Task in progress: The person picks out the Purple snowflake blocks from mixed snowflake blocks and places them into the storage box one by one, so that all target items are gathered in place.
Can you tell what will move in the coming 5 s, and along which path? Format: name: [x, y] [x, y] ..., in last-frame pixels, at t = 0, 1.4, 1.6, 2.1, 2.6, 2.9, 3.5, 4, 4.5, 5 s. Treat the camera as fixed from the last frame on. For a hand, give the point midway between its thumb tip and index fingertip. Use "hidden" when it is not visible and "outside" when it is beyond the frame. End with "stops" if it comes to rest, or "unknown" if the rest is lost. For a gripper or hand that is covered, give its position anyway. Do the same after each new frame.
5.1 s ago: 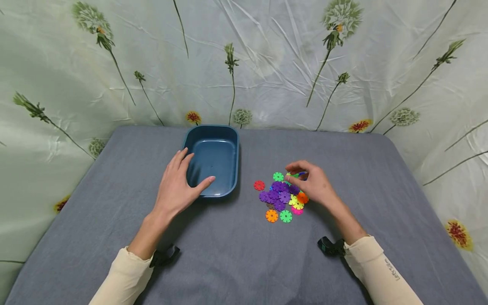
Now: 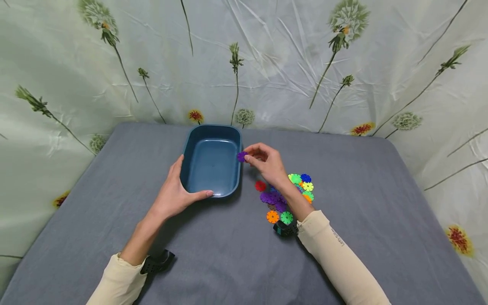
purple snowflake block: [242, 157] [234, 147] [234, 145] [232, 142] [230, 140] [226, 137] [220, 138] [212, 141] [209, 142] [209, 144]
right hand: [242, 154] [235, 145] [234, 143] [232, 139] [230, 138] [225, 136] [219, 136] [211, 139] [208, 140] [209, 143]

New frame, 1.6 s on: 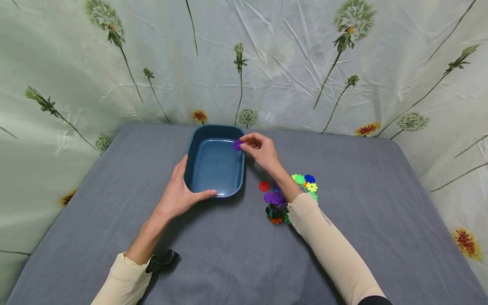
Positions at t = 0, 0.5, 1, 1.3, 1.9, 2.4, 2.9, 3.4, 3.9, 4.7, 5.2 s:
purple snowflake block: [238, 145] [236, 142] [234, 140] [230, 137] [224, 138] [216, 141] [213, 142] [213, 144] stops
right hand: [238, 143] [236, 139] [234, 138] [229, 136] [223, 136] [215, 139] [212, 140] [213, 142] [214, 143] [223, 138] [233, 137]

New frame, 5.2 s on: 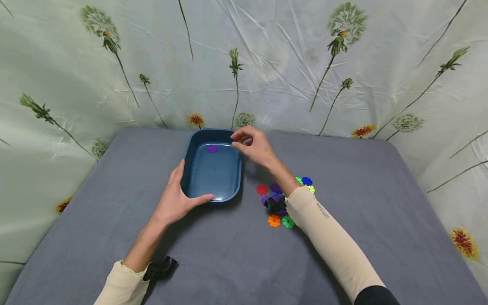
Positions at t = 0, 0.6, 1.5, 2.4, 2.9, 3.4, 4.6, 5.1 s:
right hand: [229, 140] [242, 146] [258, 164] [267, 180] [271, 185] [272, 187] [273, 185] [269, 177]

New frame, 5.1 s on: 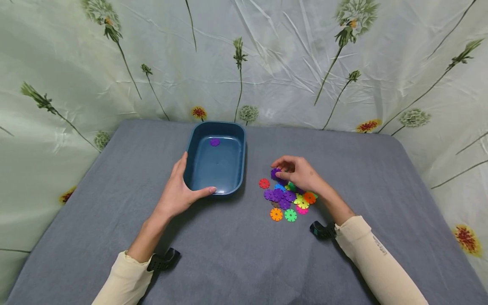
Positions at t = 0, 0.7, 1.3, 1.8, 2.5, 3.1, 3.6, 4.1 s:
purple snowflake block: [276, 174] [266, 159] [257, 153] [249, 149] [240, 144] [230, 143] [224, 143] [217, 144]
right hand: [273, 172] [264, 157] [258, 152] [250, 147] [239, 143] [230, 142] [223, 142] [217, 142]

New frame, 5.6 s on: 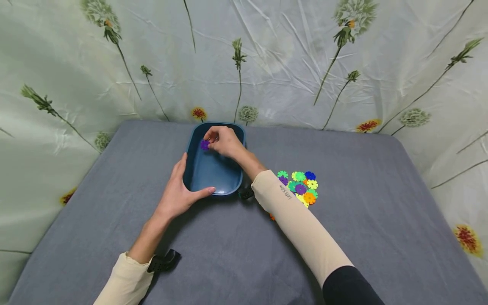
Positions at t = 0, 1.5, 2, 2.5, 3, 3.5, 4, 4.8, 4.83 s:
right hand: [204, 144] [206, 141] [214, 136] [229, 133] [239, 139] [251, 145] [258, 155] [269, 168] [269, 169]

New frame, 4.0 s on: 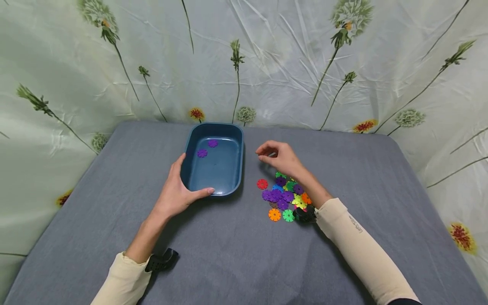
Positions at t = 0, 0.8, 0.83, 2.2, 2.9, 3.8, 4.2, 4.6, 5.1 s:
purple snowflake block: [281, 181] [281, 181] [281, 181] [281, 181] [282, 181] [281, 172] [275, 171] [269, 168] [263, 161]
right hand: [256, 155] [267, 169] [267, 169] [276, 181] [277, 183] [277, 173] [272, 171] [269, 167] [263, 161]

